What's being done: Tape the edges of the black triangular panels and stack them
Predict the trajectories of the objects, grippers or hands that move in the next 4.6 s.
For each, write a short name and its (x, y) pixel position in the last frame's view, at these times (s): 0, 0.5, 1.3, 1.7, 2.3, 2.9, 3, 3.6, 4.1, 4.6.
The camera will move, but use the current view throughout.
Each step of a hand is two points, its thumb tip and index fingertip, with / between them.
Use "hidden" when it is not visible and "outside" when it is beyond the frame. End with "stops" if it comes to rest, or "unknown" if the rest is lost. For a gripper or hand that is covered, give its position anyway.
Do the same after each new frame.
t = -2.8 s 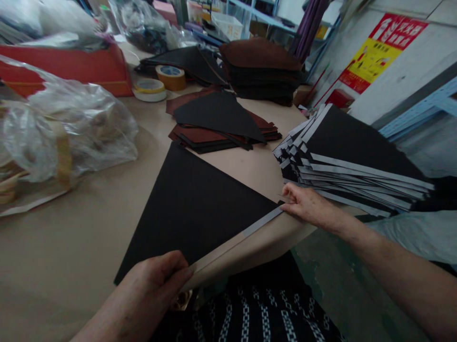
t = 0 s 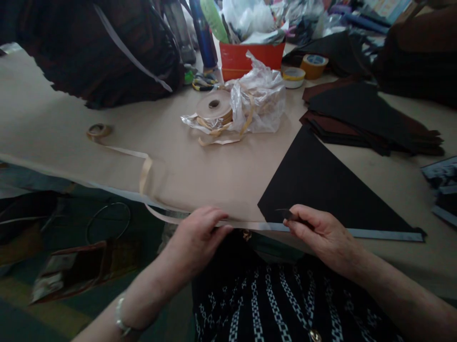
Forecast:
black triangular panel: (325, 185) (325, 185) (325, 185) (325, 185) (312, 195) (350, 222) stops
long beige tape strip: (246, 226) (263, 226) (202, 218) (195, 241) (213, 213) (238, 204) (238, 206) (316, 208) (319, 186) (312, 186)
yellow-handled cutting blade: (288, 215) (284, 236) (279, 237) (303, 224) (357, 180) (420, 225) (384, 207) (340, 185) (403, 160) (391, 160)
left hand: (227, 223)/(226, 219) (254, 224)/(253, 226) (260, 229)/(257, 235) (272, 231)/(271, 241) (275, 210)/(273, 219) (314, 218)/(307, 226) (319, 222)/(311, 231) (310, 217)/(302, 225) (286, 195)/(272, 205) (280, 194)/(265, 204)
right hand: (290, 222)/(292, 235) (277, 234)/(284, 241) (276, 234)/(278, 236) (297, 217)/(300, 227) (354, 183)/(355, 185) (392, 234)/(382, 231) (368, 217)/(346, 203) (326, 201)/(329, 203) (393, 169)/(392, 172) (383, 167)/(378, 171)

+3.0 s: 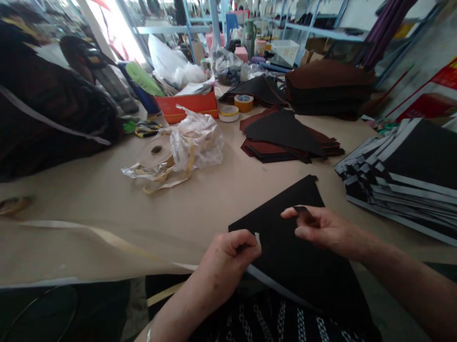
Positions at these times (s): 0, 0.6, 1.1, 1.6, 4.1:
long beige tape strip: (175, 263) (256, 234) (266, 205) (262, 206) (160, 275)
yellow-handled cutting blade: (305, 217) (271, 206) (320, 166) (315, 167) (233, 220)
left hand: (259, 249)/(253, 261) (252, 246)/(247, 256) (235, 226)/(226, 240) (231, 226)/(220, 240) unknown
right hand: (294, 231)/(282, 219) (262, 225)/(267, 225) (316, 174)/(317, 177) (311, 173)/(311, 177) (230, 226)/(236, 226)

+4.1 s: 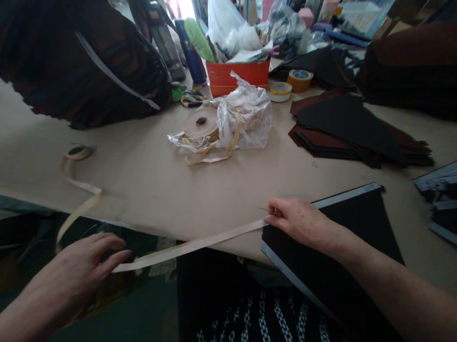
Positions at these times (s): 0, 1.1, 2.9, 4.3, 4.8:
black triangular panel: (343, 261) (343, 261) hidden outside outside
black triangular panel: (350, 123) (350, 123) (350, 123) (338, 101) (317, 189)
long beige tape strip: (196, 244) (174, 250) hidden (250, 202) (197, 254)
yellow-handled cutting blade: (273, 211) (275, 244) hidden hidden hidden
right hand: (269, 217)/(275, 219) (273, 235)/(262, 221) unknown

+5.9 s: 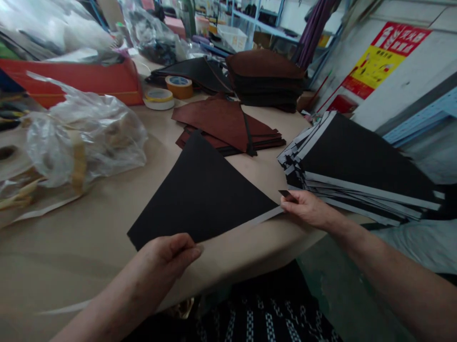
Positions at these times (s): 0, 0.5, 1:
left hand: (202, 249)/(189, 268) (204, 237)/(192, 255) (205, 235)/(192, 252)

